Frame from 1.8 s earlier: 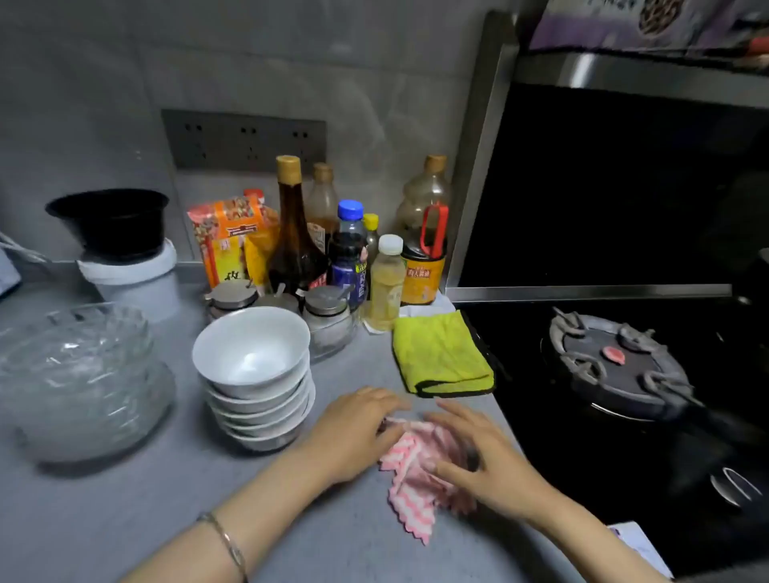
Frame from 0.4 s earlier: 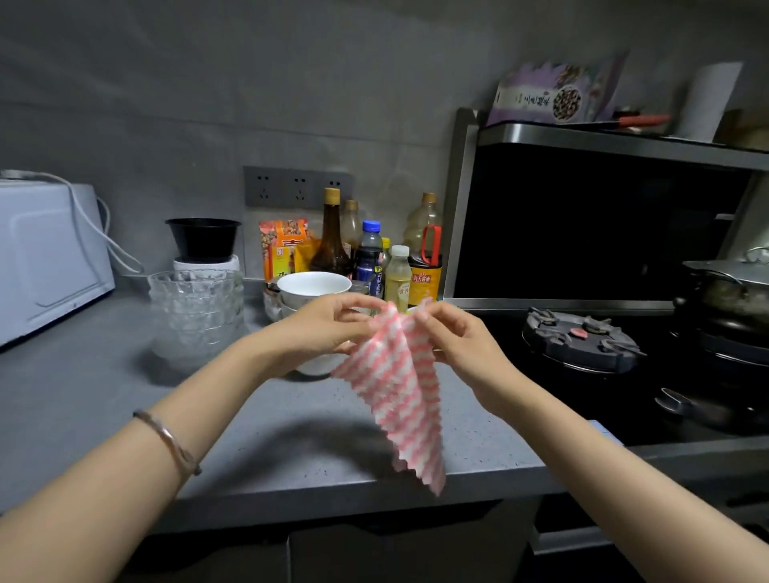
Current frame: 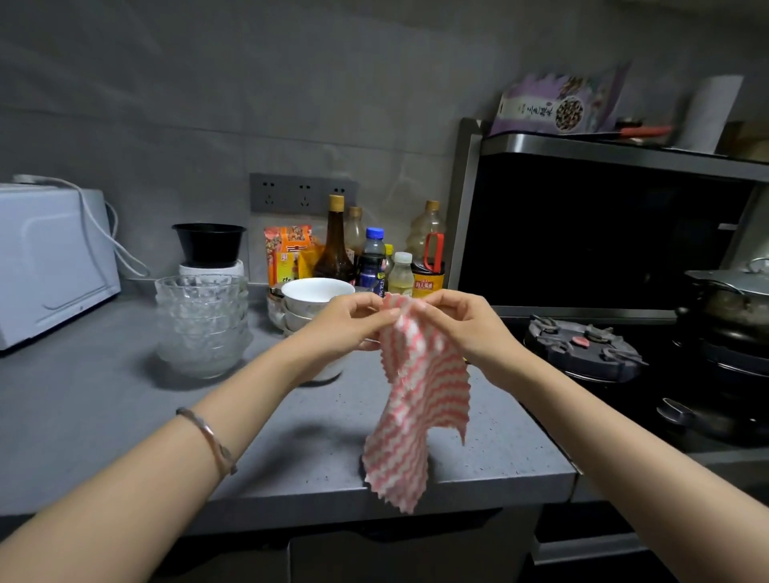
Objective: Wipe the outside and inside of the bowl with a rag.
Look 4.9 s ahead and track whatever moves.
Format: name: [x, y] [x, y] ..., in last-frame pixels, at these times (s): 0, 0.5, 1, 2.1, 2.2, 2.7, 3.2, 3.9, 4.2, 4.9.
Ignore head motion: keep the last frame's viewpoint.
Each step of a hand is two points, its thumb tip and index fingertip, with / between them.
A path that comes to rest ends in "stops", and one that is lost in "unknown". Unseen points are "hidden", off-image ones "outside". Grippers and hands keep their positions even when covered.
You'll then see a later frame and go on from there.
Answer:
pink and white striped rag: [415, 391] [382, 317] [399, 440] [382, 414] [372, 396] [330, 378] [316, 361] [371, 308] [385, 311] [344, 298]
white ceramic bowl: [316, 295] [316, 295] [316, 295] [316, 295] [316, 295] [316, 295] [316, 295] [323, 296] [324, 297] [272, 327]
left hand: [406, 308]/[407, 314] [344, 252]/[352, 247] [335, 419]/[333, 426] [400, 378]/[388, 389] [380, 355]/[380, 368] [321, 355]/[307, 317] [298, 328]/[301, 325] [326, 293]/[318, 279] [329, 309]/[320, 305] [240, 295]/[255, 299]
right hand: [411, 301]/[405, 312] [445, 296]/[430, 299] [444, 423]/[441, 433] [409, 362]/[415, 342] [405, 352]/[414, 352] [352, 366]/[350, 342] [337, 330]/[334, 334] [384, 290]/[363, 290] [395, 295]/[378, 294] [364, 276]/[341, 263]

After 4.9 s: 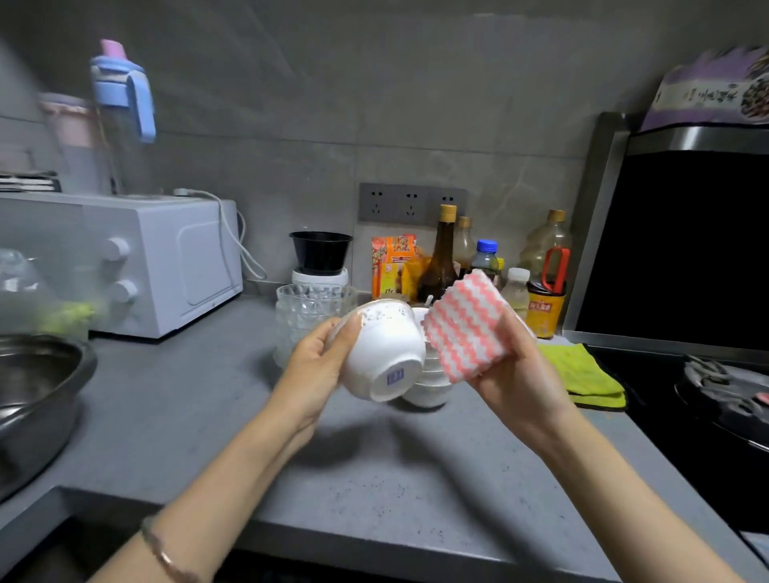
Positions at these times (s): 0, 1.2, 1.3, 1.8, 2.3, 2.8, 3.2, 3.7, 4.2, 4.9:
pink and white striped rag: [469, 327] [309, 385] [321, 402] [339, 399] [310, 384] [358, 386] [324, 405] [302, 399] [355, 388] [300, 398]
white ceramic bowl: [383, 350] [303, 427] [311, 417] [318, 425] [303, 430] [322, 414] [311, 423] [303, 423] [324, 418] [302, 421]
left hand: [359, 317]/[371, 321] [284, 356]/[311, 373] [283, 353]/[306, 379] [306, 350]/[301, 409] [291, 356]/[313, 383] [278, 359]/[295, 385] [289, 346]/[300, 399] [290, 360]/[316, 384] [282, 352]/[294, 388] [282, 356]/[298, 379]
right hand: [495, 304]/[466, 286] [293, 392]/[285, 357] [307, 369]/[295, 356] [329, 360]/[338, 419] [295, 406]/[289, 361] [356, 347]/[351, 404] [323, 364]/[300, 376] [288, 408]/[282, 360] [353, 345]/[356, 409] [305, 374]/[286, 345]

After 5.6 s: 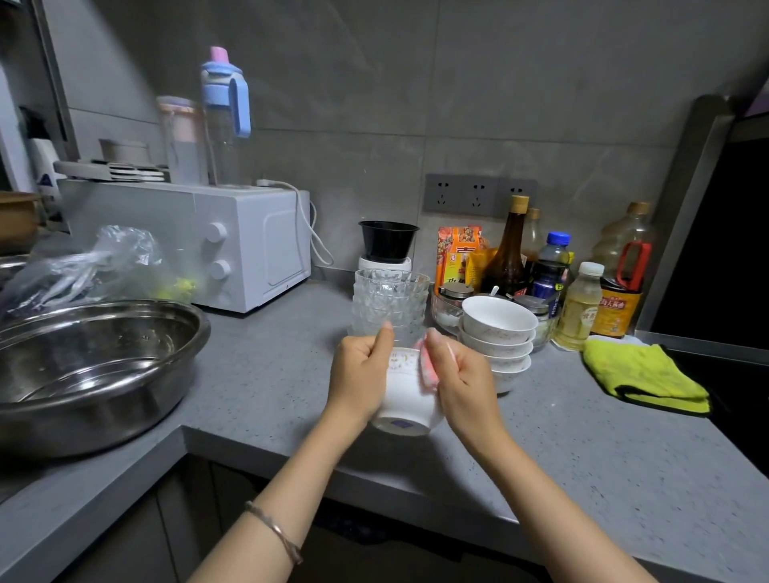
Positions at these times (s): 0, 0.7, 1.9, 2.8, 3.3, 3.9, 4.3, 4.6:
pink and white striped rag: [428, 364] [456, 347] [420, 368] [414, 390] [415, 379] [422, 392] [412, 391] [402, 411]
white ceramic bowl: [406, 391] [408, 370] [398, 361] [411, 365] [401, 367] [412, 377] [397, 403] [422, 367]
left hand: [390, 320]/[389, 369] [369, 332]/[387, 342] [372, 341]/[386, 325] [384, 367]/[394, 337] [382, 362]/[387, 338] [394, 379]/[400, 345] [381, 389]/[406, 355] [402, 385]/[405, 348]
right hand: [428, 328]/[416, 373] [465, 320]/[431, 331] [418, 395]/[419, 347] [422, 428]/[417, 421] [433, 430]/[417, 417] [436, 430]/[424, 423] [438, 421]/[426, 413] [408, 423]/[405, 418]

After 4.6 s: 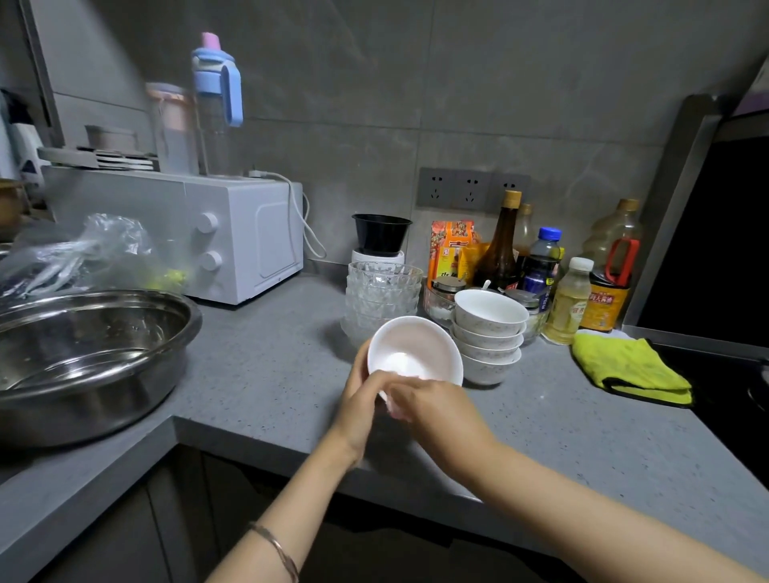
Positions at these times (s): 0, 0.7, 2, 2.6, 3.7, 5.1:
pink and white striped rag: [394, 403] [394, 405] [414, 401] [397, 407] [464, 320] [434, 357]
white ceramic bowl: [415, 359] [410, 366] [415, 376] [421, 383] [421, 371] [400, 351]
left hand: [395, 376]/[397, 341] [375, 361]/[386, 340] [390, 337]/[412, 338] [390, 349]/[413, 352] [403, 324]/[422, 339] [374, 303]/[387, 325]
right hand: [400, 415]/[397, 410] [394, 417]/[391, 420] [421, 478]/[399, 402] [389, 452]/[376, 383] [432, 331]/[435, 321] [430, 370]/[413, 335]

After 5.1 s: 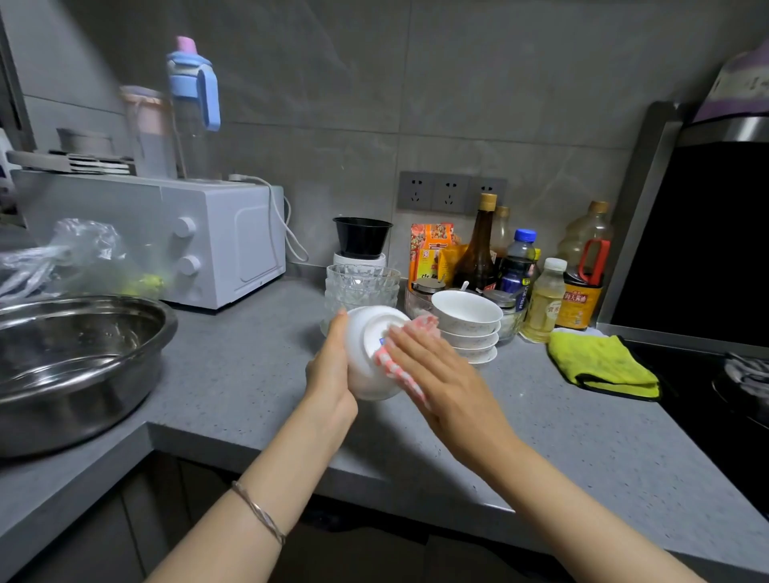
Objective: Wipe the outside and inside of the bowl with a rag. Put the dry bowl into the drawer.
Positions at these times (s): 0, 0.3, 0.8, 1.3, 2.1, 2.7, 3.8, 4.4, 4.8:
pink and white striped rag: [406, 356] [434, 359] [439, 437] [444, 433] [444, 433] [444, 433] [444, 433] [444, 433] hidden
white ceramic bowl: [376, 351] [374, 364] [359, 386] [419, 378] [738, 506] outside outside outside outside
left hand: [348, 304]/[365, 326] [350, 322]/[353, 341] [337, 341]/[342, 361] [407, 326]/[414, 344] [701, 473]/[710, 473] outside outside/[752, 571] outside outside
right hand: [402, 369]/[386, 335] [425, 344]/[407, 332] [433, 389]/[418, 396] [412, 372]/[426, 342] outside outside outside outside outside

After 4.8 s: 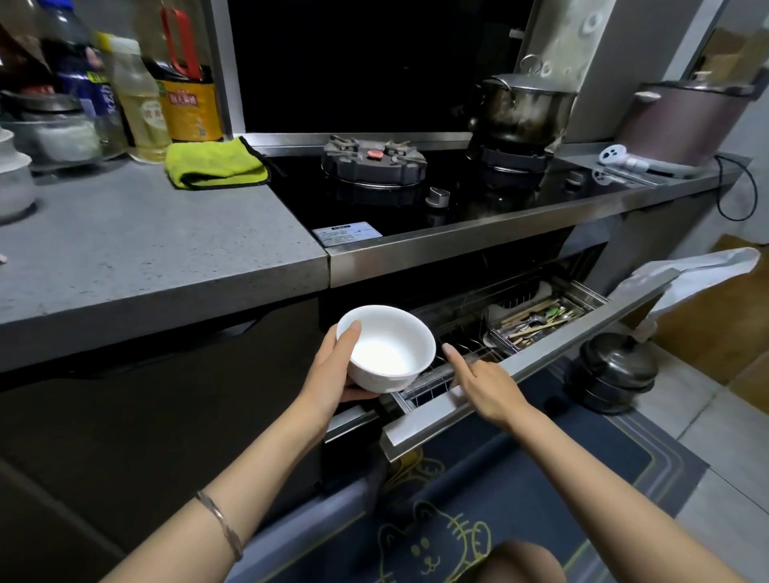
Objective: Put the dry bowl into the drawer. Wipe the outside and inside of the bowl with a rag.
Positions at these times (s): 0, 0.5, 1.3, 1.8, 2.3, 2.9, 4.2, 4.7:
white ceramic bowl: [386, 347] [415, 356] [427, 354] [401, 366] [400, 369] [401, 358] hidden hidden
black dish drawer with steel handle and wire rack: [529, 367] [526, 367] [510, 371] [510, 371] [510, 371] [510, 371] hidden hidden
left hand: [357, 323]/[367, 317] [393, 333]/[400, 330] [423, 381]/[388, 343] [418, 386]/[384, 346] [419, 388]/[388, 348] [428, 301]/[428, 299] outside outside
right hand: [458, 353]/[450, 351] [465, 341]/[461, 385] [436, 335]/[433, 339] [401, 347]/[406, 348] [398, 352]/[398, 355] [441, 270]/[438, 250] outside outside

